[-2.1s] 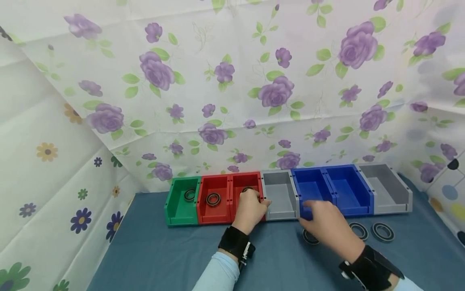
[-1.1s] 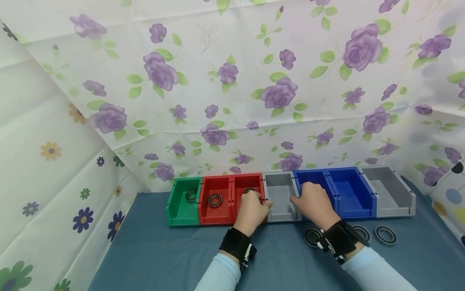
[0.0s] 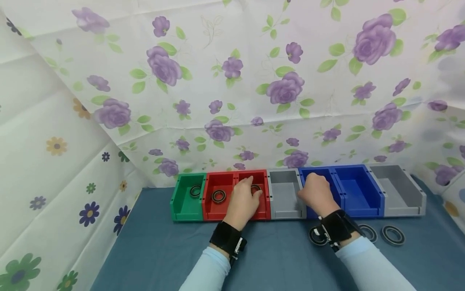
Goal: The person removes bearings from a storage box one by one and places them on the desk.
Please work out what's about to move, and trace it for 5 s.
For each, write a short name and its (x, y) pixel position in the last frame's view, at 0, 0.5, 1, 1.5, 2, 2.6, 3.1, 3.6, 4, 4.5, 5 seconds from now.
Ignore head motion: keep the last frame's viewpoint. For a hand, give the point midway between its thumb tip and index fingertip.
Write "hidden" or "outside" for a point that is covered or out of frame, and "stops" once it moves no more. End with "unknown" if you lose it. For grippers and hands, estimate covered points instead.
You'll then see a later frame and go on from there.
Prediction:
black and silver ring bearing: (255, 190) (255, 190) (254, 187) (255, 188) (253, 184) (251, 179) (270, 194) (290, 221) (295, 232) (296, 239) (296, 240)
left hand: (254, 182) (258, 188) (259, 193) (258, 191) (256, 194) (257, 180) (273, 189) (292, 217) (293, 227) (293, 240) (293, 240)

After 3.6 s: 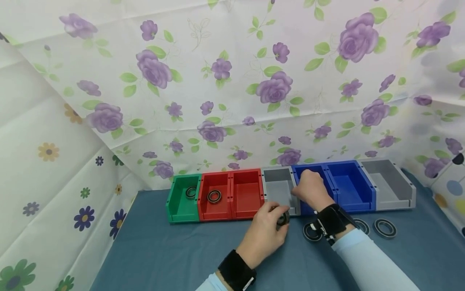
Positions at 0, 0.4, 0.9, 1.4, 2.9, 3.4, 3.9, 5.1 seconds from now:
black and silver ring bearing: (283, 218) (289, 229) (290, 236) stops
black and silver ring bearing: (214, 196) (214, 196) (214, 196) (214, 196) hidden hidden hidden (220, 177)
left hand: (285, 214) (287, 224) (288, 237) (287, 237) (221, 190) (221, 198) (221, 198) (220, 175)

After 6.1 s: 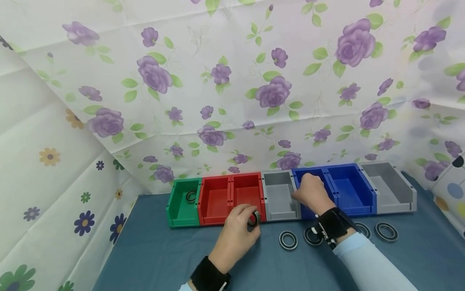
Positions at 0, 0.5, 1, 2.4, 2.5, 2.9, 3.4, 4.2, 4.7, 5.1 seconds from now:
black and silver ring bearing: (254, 218) (262, 236) (265, 240) (261, 239) stops
left hand: (256, 215) (262, 233) (265, 238) (196, 183) (191, 183) (190, 188) (195, 191) (191, 196) (192, 198) (188, 188)

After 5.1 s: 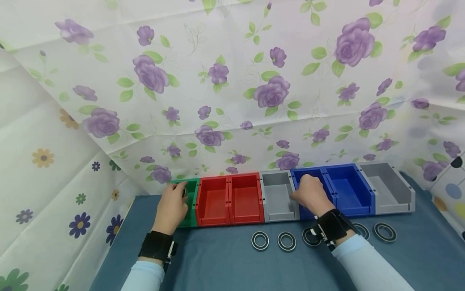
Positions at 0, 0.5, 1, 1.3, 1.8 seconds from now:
black and silver ring bearing: (184, 192) (193, 187) (207, 198) (215, 207) hidden
left hand: (186, 188) (198, 182) (212, 194) (220, 204) unknown

